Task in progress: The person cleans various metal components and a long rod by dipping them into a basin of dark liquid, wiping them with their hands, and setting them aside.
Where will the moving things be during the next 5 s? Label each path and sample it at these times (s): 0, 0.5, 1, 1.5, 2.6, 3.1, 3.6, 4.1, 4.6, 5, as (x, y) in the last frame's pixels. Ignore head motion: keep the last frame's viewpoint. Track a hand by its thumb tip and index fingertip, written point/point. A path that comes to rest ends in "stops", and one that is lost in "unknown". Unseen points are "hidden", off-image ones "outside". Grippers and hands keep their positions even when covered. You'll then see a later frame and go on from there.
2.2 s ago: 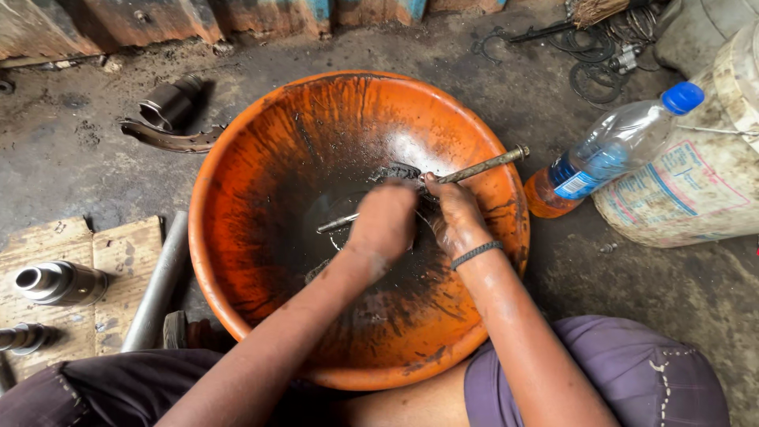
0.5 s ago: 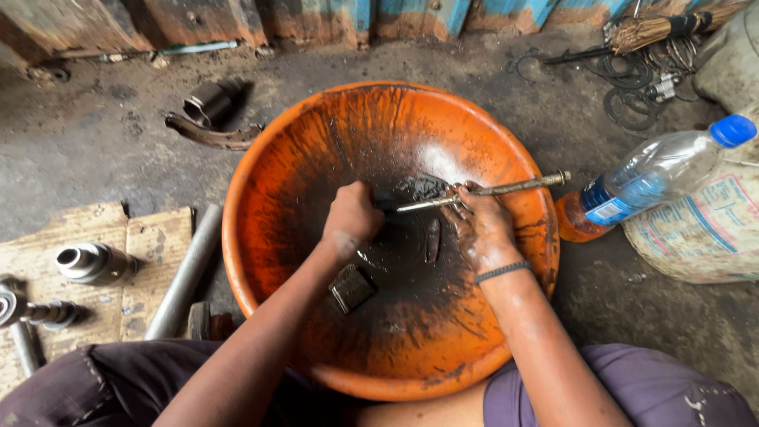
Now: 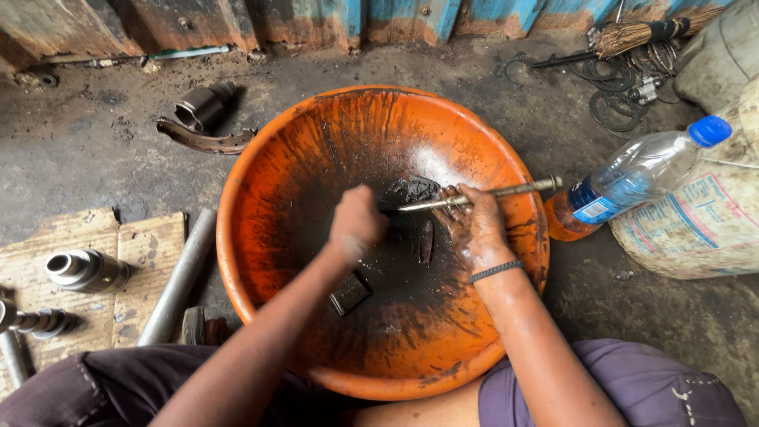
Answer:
long metal rod: (467, 197) (466, 204) (460, 205) (463, 211) (472, 217) (458, 218) (456, 218) (462, 220) stops
small dark cleaning brush: (387, 206) (398, 212) hidden hidden hidden hidden hidden hidden (394, 213) (402, 210)
left hand: (382, 215)/(370, 203) (392, 222)/(382, 212) (401, 212)/(397, 202) (377, 215)/(373, 207) (372, 190)/(375, 179) (418, 234)/(420, 220) (408, 215)/(418, 210) (397, 216)/(399, 214) (380, 208)/(382, 207) (384, 204)/(386, 203)
right hand: (463, 188)/(460, 190) (472, 190)/(463, 195) (477, 190)/(468, 184) (491, 192)/(469, 200) (461, 227)/(466, 198) (462, 223)/(451, 213) (457, 225)/(453, 213) (463, 229)/(462, 224) (464, 229)/(456, 222) (459, 227)/(451, 211)

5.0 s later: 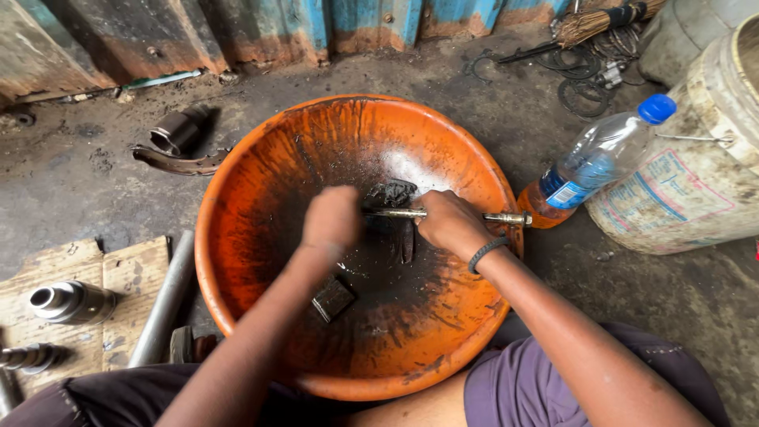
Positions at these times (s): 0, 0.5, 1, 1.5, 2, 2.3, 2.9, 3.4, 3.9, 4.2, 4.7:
long metal rod: (432, 215) (427, 215) (430, 218) (427, 219) (426, 224) (421, 223) (418, 225) (421, 228) (421, 226) (415, 223) (420, 220)
small dark cleaning brush: (369, 211) (346, 209) (346, 210) (355, 236) (358, 220) (359, 219) (361, 219) (363, 219) (351, 218) (358, 216) (369, 212)
left hand: (351, 206)/(354, 206) (340, 214)/(340, 207) (338, 216)/(340, 207) (330, 232)/(332, 232) (336, 220)/(337, 214) (394, 236)/(402, 222) (354, 226)/(360, 223) (347, 218)/(348, 216) (345, 218)/(345, 216) (382, 223)/(384, 220) (350, 210)/(353, 211)
right hand: (423, 222)/(415, 207) (417, 223)/(413, 211) (413, 228)/(413, 216) (416, 226)/(414, 212) (418, 234)/(419, 217) (421, 232)/(415, 224) (419, 233)/(414, 224) (419, 238)/(417, 221) (420, 238)/(416, 204) (427, 230)/(418, 195) (425, 223)/(418, 191)

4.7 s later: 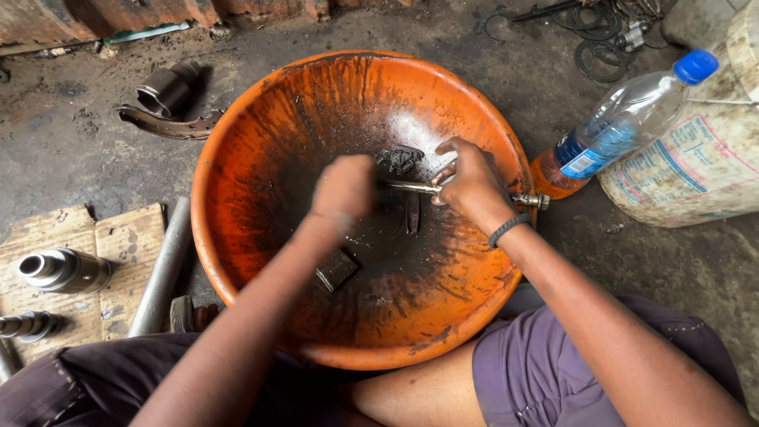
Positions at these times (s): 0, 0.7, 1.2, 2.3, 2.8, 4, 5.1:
long metal rod: (439, 190) (433, 192) (436, 197) (421, 188) stops
small dark cleaning brush: (383, 180) (371, 185) (362, 189) (385, 185) (366, 184) hidden (344, 196)
left hand: (363, 178)/(366, 179) (364, 191)/(371, 190) (339, 177)/(344, 175) (357, 181)/(365, 174) (341, 179)/(343, 175) (405, 208)/(407, 203) (316, 186)/(317, 183)
right hand: (444, 193)/(437, 158) (434, 201)/(431, 174) (433, 203)/(428, 185) (424, 199)/(423, 185) (422, 202)/(426, 189) (429, 205)/(426, 183) (417, 197)/(430, 195)

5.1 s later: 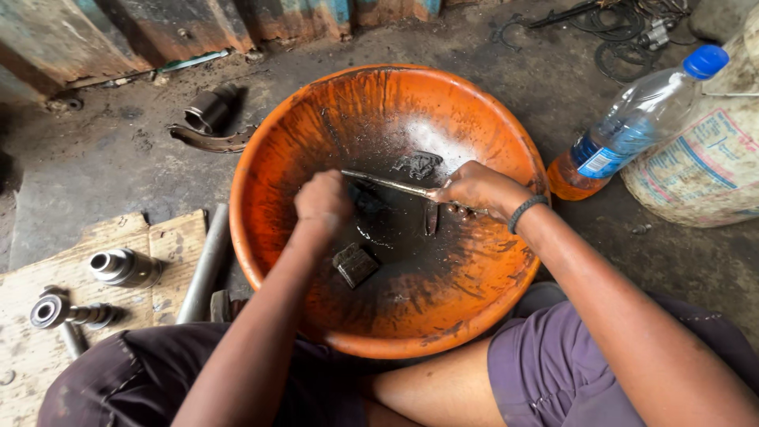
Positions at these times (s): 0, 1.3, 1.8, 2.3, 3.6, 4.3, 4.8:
long metal rod: (436, 195) (429, 188) (428, 190) (423, 191) (421, 198) stops
small dark cleaning brush: (365, 202) (403, 177) (417, 185) (427, 196) hidden hidden (424, 190)
left hand: (339, 192)/(340, 189) (388, 184)/(392, 174) (407, 193)/(415, 178) (411, 205)/(417, 185) (393, 193)/(401, 177) (396, 199)/(408, 188) (409, 202)/(417, 182)
right hand: (434, 201)/(447, 198) (431, 203)/(436, 190) (430, 202)/(437, 187) (435, 210)/(447, 200) (431, 223)/(443, 199) (433, 221)/(441, 202) (427, 225)/(441, 205)

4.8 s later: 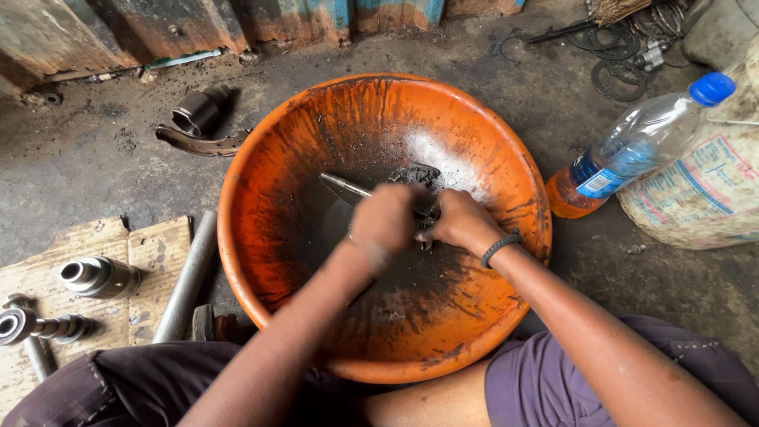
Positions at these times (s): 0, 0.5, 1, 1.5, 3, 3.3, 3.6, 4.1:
small dark cleaning brush: (422, 204) (367, 205) (396, 206) (431, 206) (434, 209) (368, 193) (425, 208) (422, 206)
left hand: (407, 216)/(416, 196) (344, 200)/(344, 196) (346, 184)/(346, 168) (422, 223)/(430, 212) (413, 217)/(427, 200) (362, 187)/(370, 176) (421, 229)/(434, 208) (407, 215)/(417, 200)
right hand: (425, 239)/(439, 218) (418, 229)/(435, 233) (447, 227)/(448, 210) (439, 225)/(442, 209) (430, 232)/(439, 209) (426, 237)/(434, 209) (424, 233)/(435, 209) (419, 236)/(431, 211)

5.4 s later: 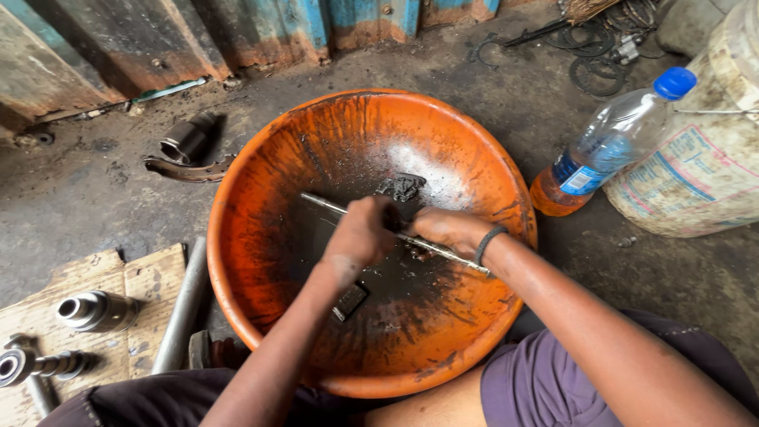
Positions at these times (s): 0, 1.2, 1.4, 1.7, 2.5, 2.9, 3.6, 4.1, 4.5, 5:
small dark cleaning brush: (395, 218) (383, 211) (379, 211) (372, 208) (348, 227) (347, 223) (385, 212) (369, 206) (376, 208) (413, 219)
left hand: (384, 238)/(392, 224) (352, 217)/(353, 193) (347, 216)/(348, 189) (343, 211)/(342, 183) (333, 227)/(327, 223) (318, 226)/(311, 205) (358, 207)/(360, 208) (342, 200)/(346, 195) (364, 210)/(374, 202) (394, 227)/(410, 216)
right hand: (402, 231)/(404, 246) (413, 179)/(418, 195) (411, 184)/(415, 195) (412, 184)/(409, 211) (390, 250)/(394, 245) (404, 220)/(408, 218) (400, 233)/(409, 209) (411, 236)/(414, 209) (425, 244)/(423, 223) (441, 248)/(437, 216)

